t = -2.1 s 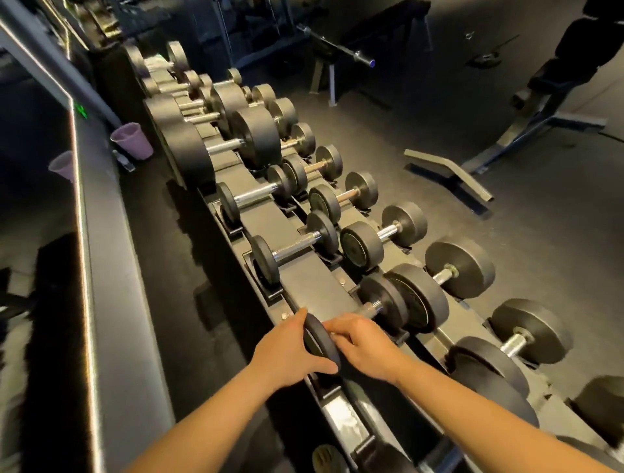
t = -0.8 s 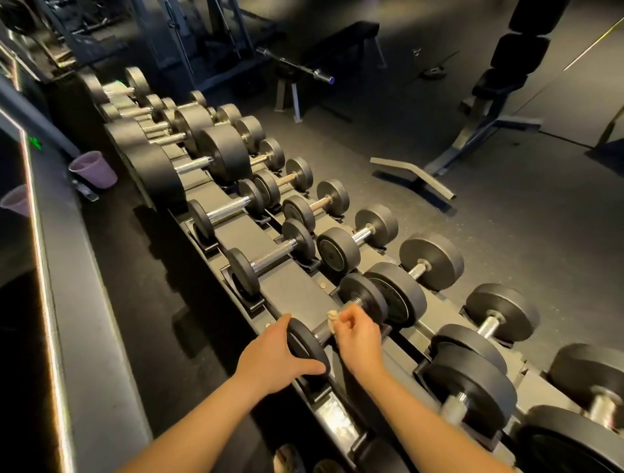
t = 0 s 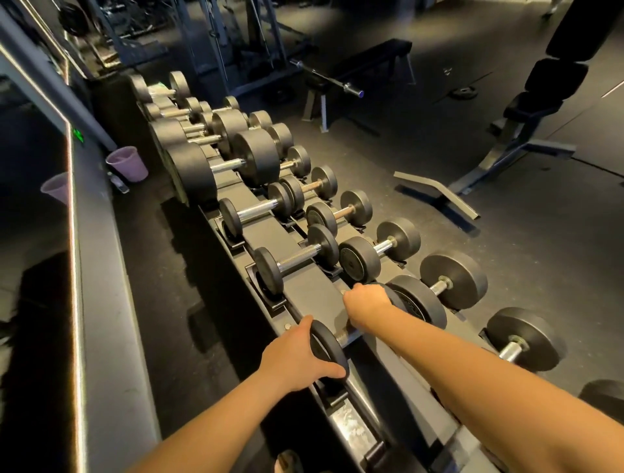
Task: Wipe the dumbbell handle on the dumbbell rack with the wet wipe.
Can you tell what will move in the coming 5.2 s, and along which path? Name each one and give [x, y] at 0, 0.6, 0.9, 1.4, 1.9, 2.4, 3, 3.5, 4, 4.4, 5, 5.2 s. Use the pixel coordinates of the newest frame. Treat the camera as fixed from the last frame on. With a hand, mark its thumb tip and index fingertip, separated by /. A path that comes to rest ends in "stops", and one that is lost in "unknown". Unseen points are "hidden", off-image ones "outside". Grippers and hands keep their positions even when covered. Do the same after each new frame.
crumpled wet wipe: [355, 316] [357, 311] [354, 322] [380, 322] [347, 348] [351, 335] [373, 315] [378, 306] [371, 311] [384, 323] [376, 308] [371, 306]
left hand: [348, 370]/[312, 311] [348, 369]/[314, 311] [349, 370]/[313, 309] [350, 369]/[313, 306] [349, 368]/[311, 308] [350, 369]/[316, 312] [370, 309]/[365, 303] [371, 304]/[366, 310] [372, 315]/[379, 323] [386, 312]/[379, 312] [375, 306]/[370, 314] [377, 302]/[361, 309]
right hand: [357, 312]/[354, 300] [358, 312]/[363, 309] [355, 326]/[355, 334] [382, 324]/[376, 323] [346, 349]/[339, 348] [350, 328]/[349, 337] [375, 313]/[369, 310] [403, 309]/[409, 299] [396, 305]/[401, 296] [395, 306]/[401, 297] [395, 331]/[393, 314] [372, 325]/[378, 303]

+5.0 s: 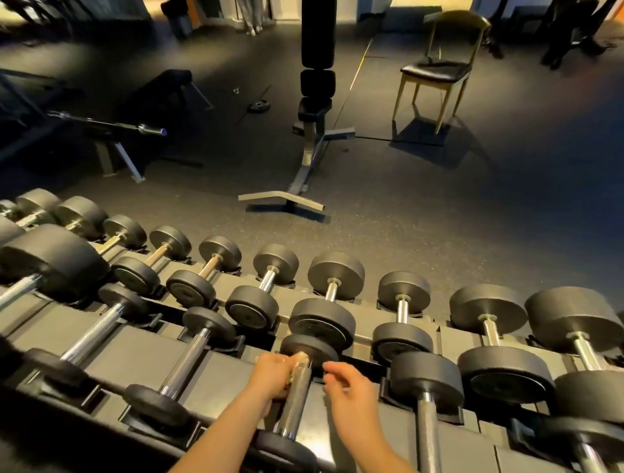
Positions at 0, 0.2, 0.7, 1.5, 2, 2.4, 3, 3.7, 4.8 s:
crumpled wet wipe: [301, 361] [295, 362] [319, 372] [264, 386] [211, 368] [177, 357] [183, 360] [191, 374] [175, 381]
left hand: [299, 358]/[299, 371] [299, 355]/[287, 372] [312, 355]/[305, 347] [251, 385]/[263, 381] [184, 405]/[135, 371] [182, 402]/[133, 366] [183, 402]/[126, 370] [180, 406]/[138, 369] [174, 402]/[140, 372]
right hand: [331, 376]/[321, 363] [308, 384]/[301, 356] [329, 391]/[319, 384] [265, 385]/[262, 380] [167, 385]/[162, 384] [179, 352]/[180, 351] [180, 351]/[181, 347] [193, 372]/[182, 388] [174, 383]/[181, 398]

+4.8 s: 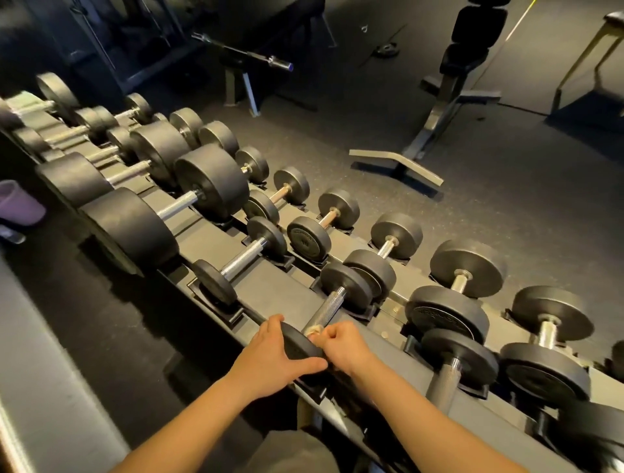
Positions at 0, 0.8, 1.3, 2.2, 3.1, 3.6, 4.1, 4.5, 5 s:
crumpled wet wipe: [314, 332] [337, 293] [339, 292] [338, 296] [339, 289] [342, 295] [327, 306] [321, 306] [328, 297]
left hand: [329, 359]/[285, 312] [339, 289]/[332, 283] [336, 287]/[334, 294] [328, 292]/[321, 300] [336, 290]/[346, 301] [344, 292]/[345, 304] [328, 309]/[327, 315] [318, 313]/[329, 316] [326, 298]/[323, 297]
right hand: [312, 332]/[319, 350] [360, 301]/[356, 307] [346, 298]/[340, 311] [344, 297]/[335, 313] [350, 270]/[354, 268] [349, 271]/[348, 278] stops

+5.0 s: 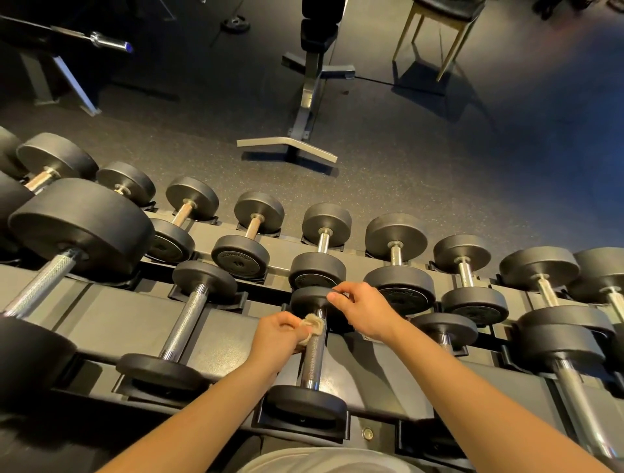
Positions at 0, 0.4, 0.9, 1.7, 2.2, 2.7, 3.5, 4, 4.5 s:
crumpled wet wipe: [312, 327] [334, 336] [326, 374] [327, 320] [302, 328] [303, 346] [324, 345] [275, 326] [187, 326]
left hand: [310, 329]/[307, 329] [331, 327]/[327, 327] [332, 359]/[330, 358] [325, 315]/[321, 317] [302, 338]/[305, 333] [303, 358]/[311, 358] [320, 368]/[325, 371] [273, 341]/[270, 330] [188, 380]/[138, 352]
right hand: [329, 291]/[326, 296] [328, 291]/[325, 297] [329, 292]/[325, 295] [343, 298]/[332, 288] [343, 300]/[333, 288] [343, 300]/[335, 287] [344, 302]/[337, 289] [274, 338]/[266, 341] [182, 328]/[184, 326]

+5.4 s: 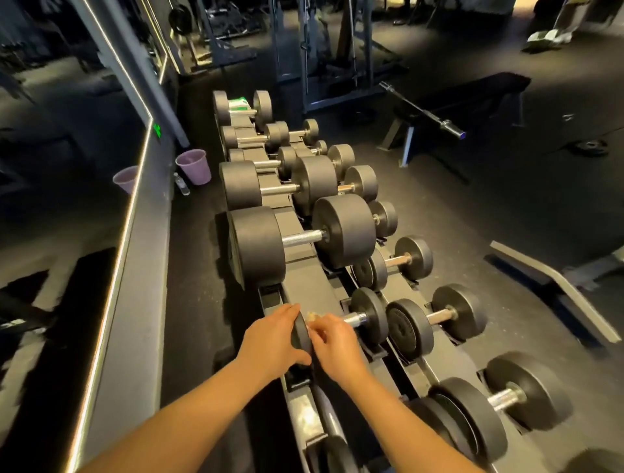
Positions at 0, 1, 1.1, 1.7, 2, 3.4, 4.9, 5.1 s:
crumpled wet wipe: [313, 318] [332, 314] [330, 315] [319, 319] [347, 308] [354, 322] [350, 299] [359, 309]
left hand: [314, 352]/[299, 294] [312, 352]/[300, 309] [312, 351]/[299, 305] [311, 358]/[297, 298] [310, 360]/[299, 305] [310, 344]/[298, 310] stops
right hand: [310, 331]/[306, 335] [332, 310]/[338, 306] [331, 314]/[334, 306] [320, 326]/[318, 330] [343, 316]/[341, 318] [355, 329]/[350, 327] [359, 325]/[360, 321] [357, 332]/[358, 331]

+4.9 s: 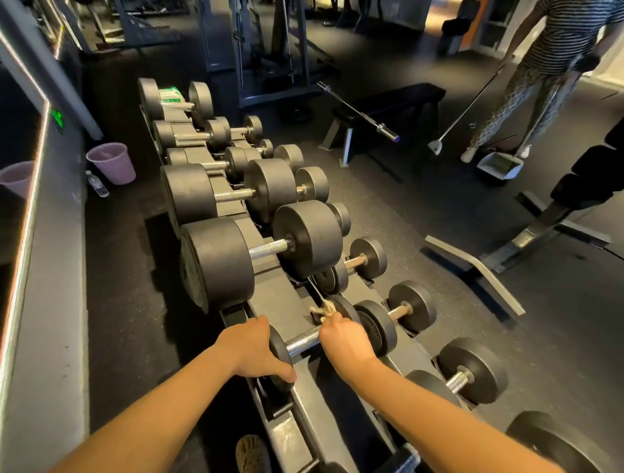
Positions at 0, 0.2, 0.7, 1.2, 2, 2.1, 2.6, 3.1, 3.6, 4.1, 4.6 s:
crumpled wet wipe: [325, 310] [333, 319] [340, 332] [334, 315] [326, 314] [328, 314] [313, 348] [308, 350] [303, 352] stops
right hand: [337, 337]/[335, 332] [335, 344]/[334, 343] [337, 335]/[324, 341] [317, 341]/[320, 334] [324, 345]/[322, 330] [318, 341]/[320, 328] [313, 348]/[311, 345] [286, 336]/[284, 336] [285, 352]/[284, 359] [304, 365]/[303, 351] [307, 359]/[308, 348]

